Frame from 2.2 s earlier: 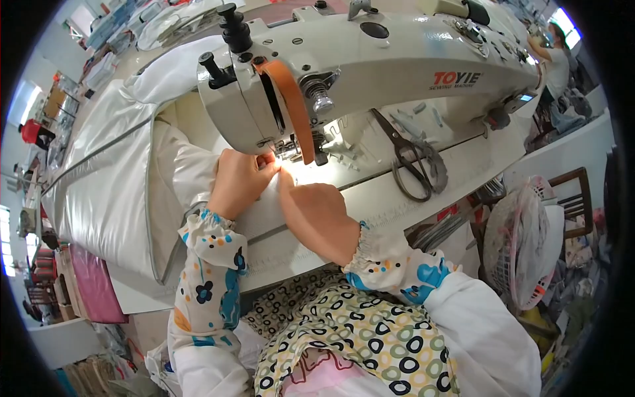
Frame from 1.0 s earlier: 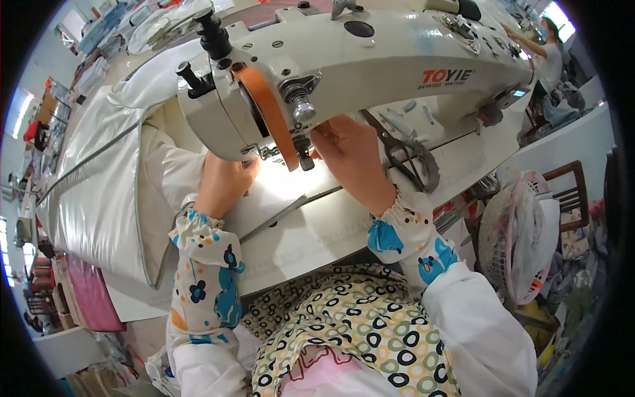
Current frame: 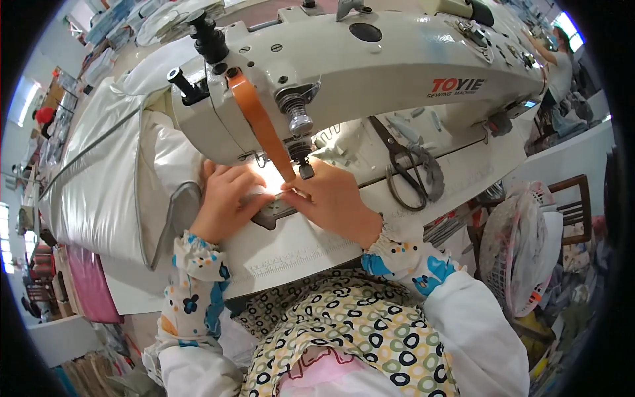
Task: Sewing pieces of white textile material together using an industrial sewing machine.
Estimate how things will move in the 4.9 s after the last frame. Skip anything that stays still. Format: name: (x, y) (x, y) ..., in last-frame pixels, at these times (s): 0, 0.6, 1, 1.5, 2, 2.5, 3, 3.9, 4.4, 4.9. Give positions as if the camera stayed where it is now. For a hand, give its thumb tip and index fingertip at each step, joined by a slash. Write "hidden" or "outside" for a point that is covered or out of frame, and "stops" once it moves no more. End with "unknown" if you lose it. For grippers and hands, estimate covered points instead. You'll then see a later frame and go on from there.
white fabric cover with grey trim: (121, 179) (118, 177) (122, 170) (108, 187) (131, 234) (160, 242) (153, 237) (140, 210) (141, 202) (152, 227)
left hand: (267, 197)/(260, 188) (249, 192)/(256, 187) (261, 189)/(266, 182) (258, 234)/(258, 220) (233, 303)/(231, 310) (267, 313)/(268, 319) (279, 251)/(287, 217) (236, 201)/(234, 198) (283, 211)/(275, 190) (299, 237)/(302, 219)
right hand: (287, 197)/(289, 192) (291, 188)/(290, 171) (297, 176)/(303, 161) (300, 194)/(302, 178) (351, 293)/(343, 278) (307, 286)/(298, 269) (299, 303)/(306, 298) (307, 222)/(312, 222) (290, 289)/(285, 274) (289, 294)/(282, 275)

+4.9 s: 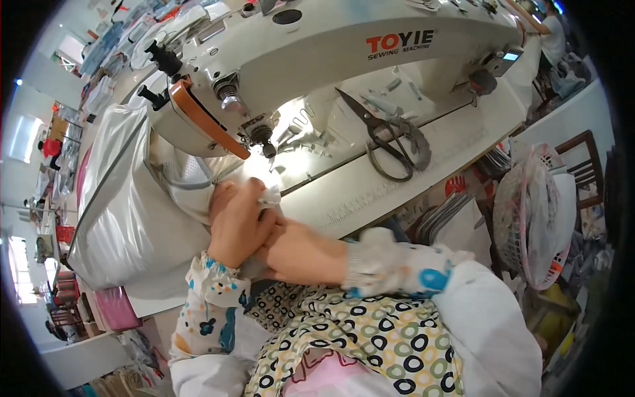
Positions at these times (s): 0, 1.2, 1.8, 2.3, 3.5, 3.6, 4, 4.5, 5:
white fabric cover with grey trim: (139, 208) (143, 181) (138, 188) (136, 191) (136, 178) (136, 177) (136, 188) (131, 181) (83, 185)
large black scissors: (381, 131) (308, 212) (388, 146) stops
left hand: (264, 208)/(262, 190) (248, 170)/(256, 161) (250, 175)/(255, 165) (246, 181)/(247, 166) (256, 180)/(254, 165) (253, 175)/(253, 162) (247, 178)/(253, 168) (244, 177)/(245, 166) (211, 189)/(207, 185)
right hand: (265, 267)/(258, 248) (290, 174)/(299, 222) (328, 161)/(329, 140) (270, 168)/(265, 181) (279, 151)/(278, 147) (281, 153)/(279, 147) (237, 258)/(236, 246) (260, 248)/(257, 238) (232, 206)/(232, 205)

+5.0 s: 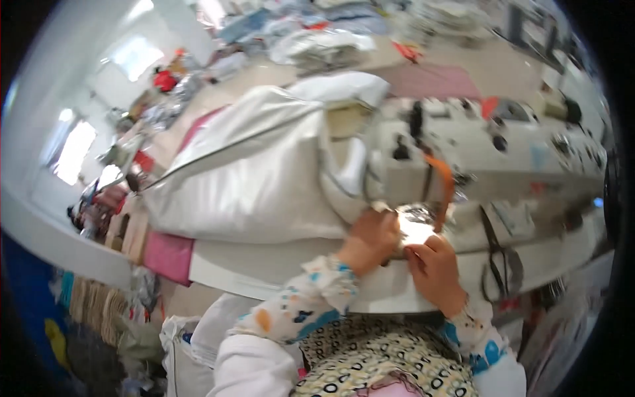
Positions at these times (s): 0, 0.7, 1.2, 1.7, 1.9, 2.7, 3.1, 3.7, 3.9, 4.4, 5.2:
white fabric cover with grey trim: (263, 164) (293, 173) (313, 177) (300, 174) (297, 175) (287, 167) (237, 144) (243, 152) (252, 158) (286, 159) (270, 171)
large black scissors: (497, 256) (497, 256) (497, 256) (497, 256) (497, 256) (497, 256) (497, 256) (497, 256) (497, 256) (497, 256) (462, 267)
left hand: (391, 233)/(389, 229) (391, 230)/(398, 223) (400, 232)/(407, 224) (390, 220)/(394, 212) (386, 218)/(391, 211) (376, 207)/(379, 203) (357, 175)/(362, 162) (340, 146)/(344, 145) (347, 152)/(351, 147) (381, 199)/(391, 189) (342, 203)/(339, 204)
right hand: (410, 254)/(411, 253) (415, 236)/(409, 225) (422, 233)/(419, 226) (428, 225)/(428, 211) (434, 209)/(434, 196) (426, 195)/(426, 201) (426, 213)/(421, 204) (423, 212)/(423, 207) (435, 210)/(436, 208) (429, 208)/(427, 198) (450, 285)/(456, 271)

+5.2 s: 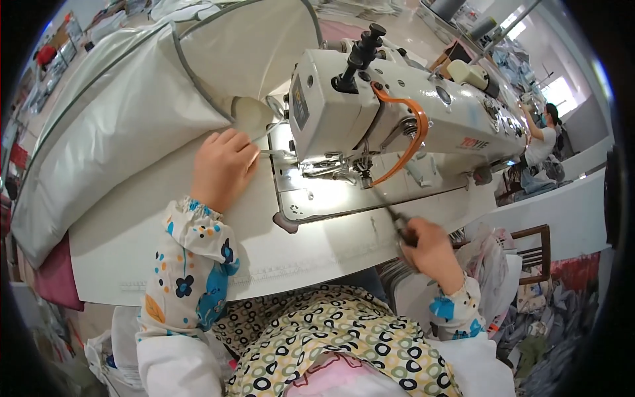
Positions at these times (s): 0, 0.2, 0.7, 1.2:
white fabric cover with grey trim: (144, 114) (144, 107) (98, 87) (73, 239)
large black scissors: (402, 224) (333, 242) (374, 256) (514, 278)
left hand: (251, 156)/(248, 158) (252, 158)/(249, 160) (164, 121)/(156, 77) (84, 337)/(66, 317)
right hand: (405, 247)/(408, 230) (339, 234)/(323, 266) (372, 278)/(379, 257) outside

